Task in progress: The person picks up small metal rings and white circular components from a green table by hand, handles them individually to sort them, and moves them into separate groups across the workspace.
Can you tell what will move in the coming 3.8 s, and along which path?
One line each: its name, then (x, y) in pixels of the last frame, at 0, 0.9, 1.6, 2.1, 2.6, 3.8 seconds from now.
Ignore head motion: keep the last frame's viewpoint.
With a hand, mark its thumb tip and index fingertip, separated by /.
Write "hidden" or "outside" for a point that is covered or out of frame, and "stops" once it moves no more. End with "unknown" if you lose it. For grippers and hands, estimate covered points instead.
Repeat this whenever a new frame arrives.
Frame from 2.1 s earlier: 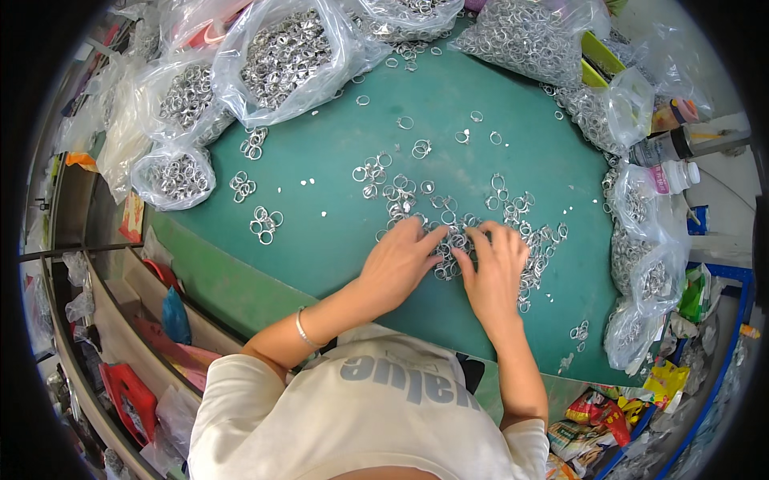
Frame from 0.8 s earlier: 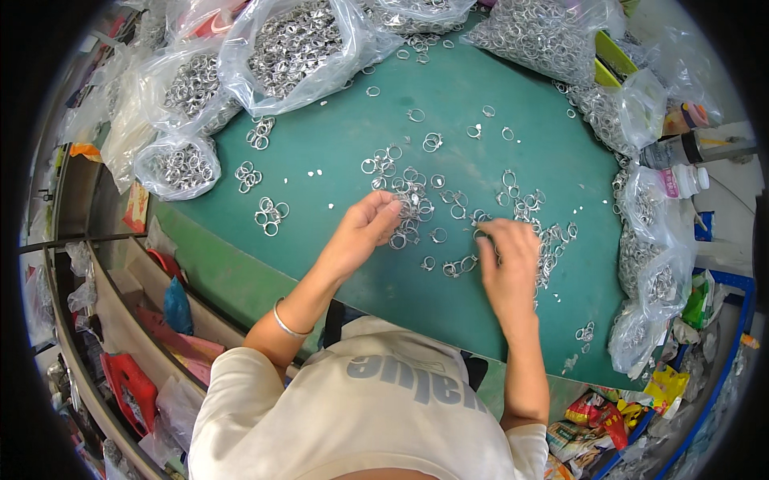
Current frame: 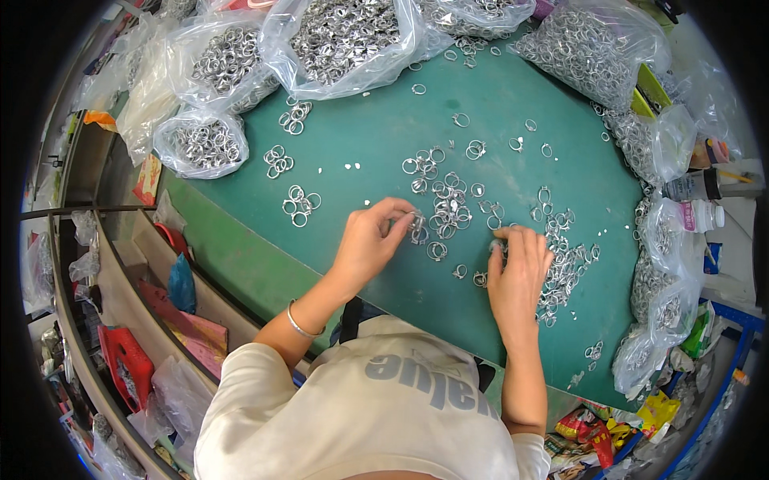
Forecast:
small bunch of silver rings: (413, 217) (418, 219) (419, 213) (404, 202) (417, 219) (456, 239)
silver ring: hidden hidden (486, 240) (585, 349) (585, 358) hidden
left hand: (403, 219)/(407, 213) (409, 217)/(411, 212) (408, 212)/(414, 198) (399, 202)/(407, 191) (406, 225)/(408, 215) (455, 253)/(452, 228)
right hand: (497, 249)/(500, 236) (480, 249)/(481, 242) (493, 240)/(495, 234) (587, 349)/(591, 344) (450, 275)/(467, 231) (456, 250)/(457, 241)

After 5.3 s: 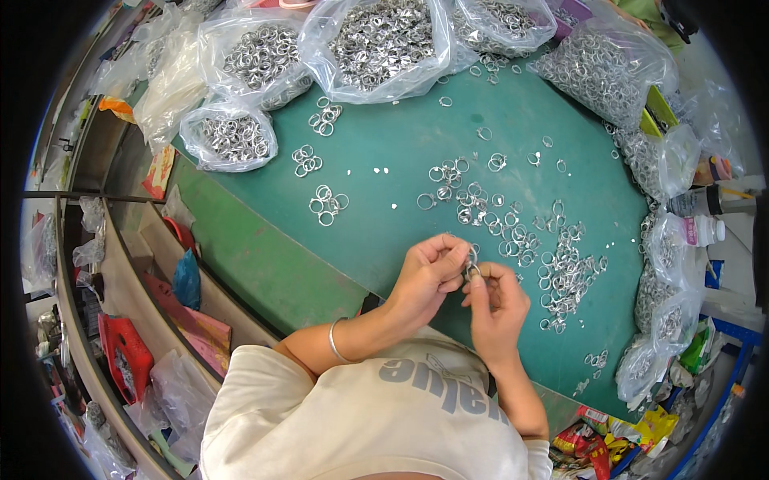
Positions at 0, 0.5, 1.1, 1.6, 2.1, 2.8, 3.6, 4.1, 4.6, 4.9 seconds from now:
small bunch of silver rings: (471, 264) (426, 223) (441, 233) (468, 236) (468, 241) (535, 268) hidden hidden hidden hidden
left hand: (464, 245)/(469, 253) (428, 216)/(435, 215) (440, 226)/(445, 219) (459, 229)/(466, 222) (465, 235)/(470, 226) (524, 270)/(536, 259) (473, 196)/(479, 174) (466, 191)/(474, 157) (475, 187)/(489, 171) (492, 194)/(502, 182)
right hand: (468, 281)/(473, 271) (494, 242)/(505, 235) (477, 223)/(484, 216) (503, 246)/(509, 236) (521, 240)/(522, 237) (530, 271)/(535, 267) (504, 241)/(515, 200) (530, 200)/(534, 188) (545, 192)/(547, 173) (504, 214)/(513, 203)

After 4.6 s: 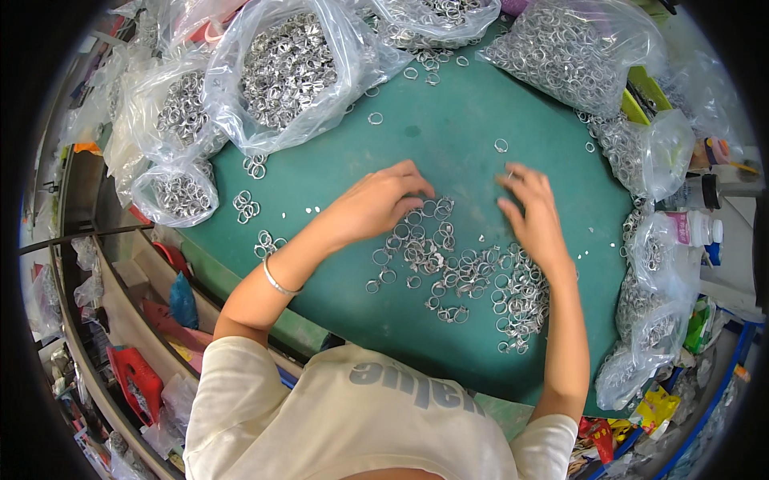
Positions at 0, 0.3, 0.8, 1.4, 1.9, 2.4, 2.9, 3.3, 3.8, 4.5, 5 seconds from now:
silver ring: hidden hidden hidden hidden hidden hidden hidden hidden (575, 375) (575, 343) (570, 331)
handful of silver rings: hidden hidden hidden (442, 285) hidden hidden hidden hidden (542, 366) (536, 328) hidden
left hand: (417, 208)/(432, 188) (439, 213)/(449, 198) (433, 235)/(442, 226) (460, 295)/(461, 290) (503, 322)/(520, 315) (492, 341)/(514, 321) (497, 319)/(522, 303) (500, 324)/(523, 310) (555, 386)/(573, 371) (564, 343)/(571, 337) (567, 323)/(576, 320)
right hand: (502, 201)/(503, 179) (452, 234)/(461, 221) (499, 262)/(498, 247) (485, 339)/(499, 322) (579, 375)/(579, 374) (518, 344)/(534, 333) (614, 406)/(621, 408) (628, 402)/(635, 395) (557, 380)/(583, 369) (558, 347)/(582, 335) (562, 338)/(583, 329)

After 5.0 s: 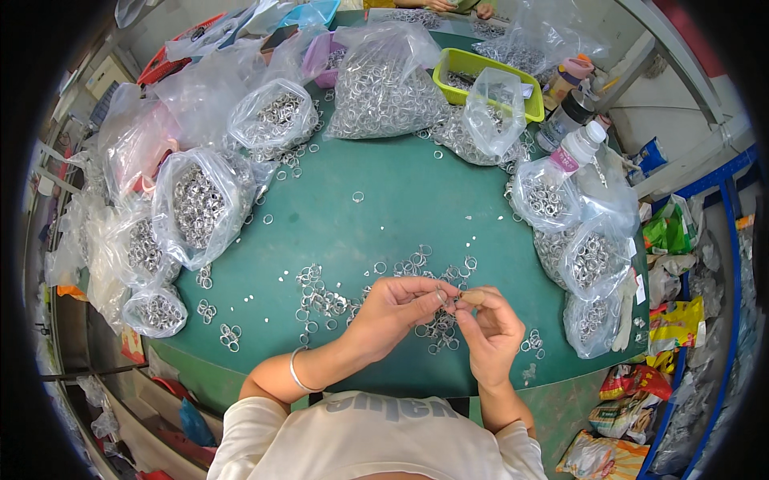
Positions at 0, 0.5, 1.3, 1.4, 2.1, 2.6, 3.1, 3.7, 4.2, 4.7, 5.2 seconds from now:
off-white work glove: (626, 306) (626, 306) (621, 296) (622, 295) (629, 247) (623, 243) stops
silver ring: (451, 302) (475, 328) hidden hidden hidden hidden hidden hidden hidden hidden hidden
handful of silver rings: hidden hidden (404, 313) (406, 313) (389, 310) (391, 310) (393, 310) (391, 321) (399, 340) (390, 338) (381, 335)
left hand: (438, 296)/(453, 292) (470, 331)/(486, 318) (414, 320)/(430, 307) (414, 321)/(430, 307) (400, 314)/(408, 297) (404, 313)/(412, 297) (388, 313)/(398, 306) (411, 325)/(417, 313) (414, 348)/(424, 326) (381, 337)/(390, 323) (388, 340)/(397, 325)
right hand: (452, 313)/(462, 295) (467, 331)/(468, 320) (617, 321)/(626, 322) (613, 321)/(620, 320) (636, 271)/(643, 261) (430, 345)/(433, 302) (462, 302)/(469, 292) (418, 321)/(422, 310) (451, 343)/(452, 333) (456, 335)/(471, 304) (494, 288)/(492, 267)

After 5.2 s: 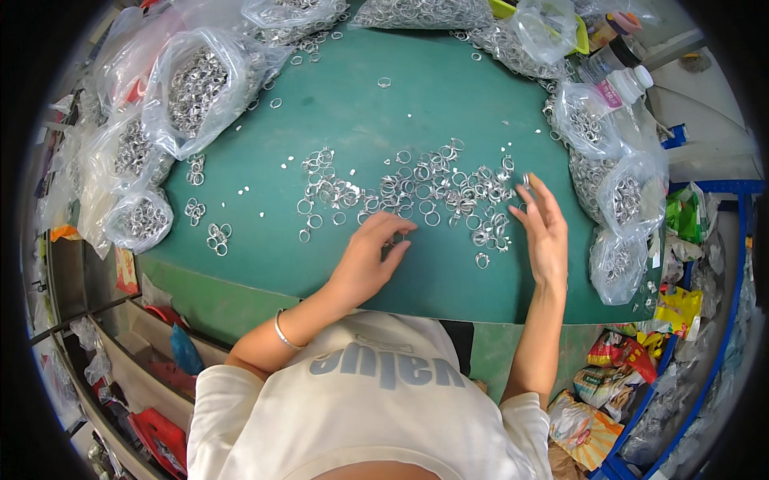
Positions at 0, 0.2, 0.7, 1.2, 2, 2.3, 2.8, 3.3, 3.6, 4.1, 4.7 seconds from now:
handful of silver rings: (394, 239) (406, 247) (436, 270) (439, 258) hidden hidden hidden hidden hidden hidden hidden
few silver rings: hidden hidden hidden hidden hidden hidden hidden hidden (475, 184) (274, 249) (188, 202)
left hand: (402, 245)/(415, 228) (429, 246)/(440, 227) (464, 285)/(471, 259) (438, 269)/(443, 254) (495, 147)/(506, 124) (426, 224)/(441, 208) (467, 203)/(476, 188) (467, 204)/(478, 193) (472, 187)/(474, 187) (257, 228)/(274, 211) (211, 211)/(209, 201)
right hand: (527, 203)/(526, 180) (490, 266)/(504, 256) (465, 283)/(479, 257) (497, 266)/(512, 243) (458, 246)/(459, 235) (500, 240)/(500, 228) (505, 209)/(516, 189) (492, 215)/(496, 204) (497, 214)/(500, 200) (441, 228)/(447, 195) (431, 246)/(433, 213)

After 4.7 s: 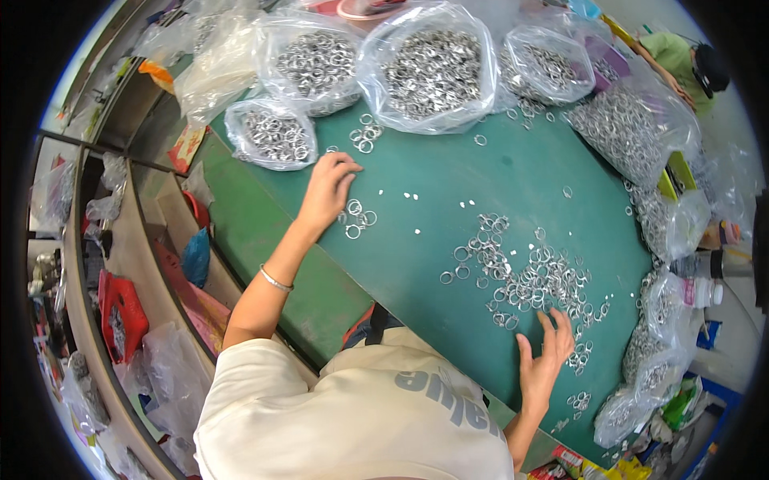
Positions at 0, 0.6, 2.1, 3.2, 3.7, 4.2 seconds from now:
silver ring: (540, 233) (540, 233) (540, 233) (537, 223) (449, 222) hidden
left hand: (350, 178)/(355, 169) (464, 299)/(490, 276) (484, 238)/(491, 237) (456, 220)/(465, 207) (354, 229)/(357, 214) (359, 235)/(370, 220)
right hand: (521, 339)/(541, 318) (506, 329)/(539, 298) (528, 289)/(535, 276) (532, 236)/(539, 227) (452, 234)/(457, 227) (449, 263)/(452, 248)

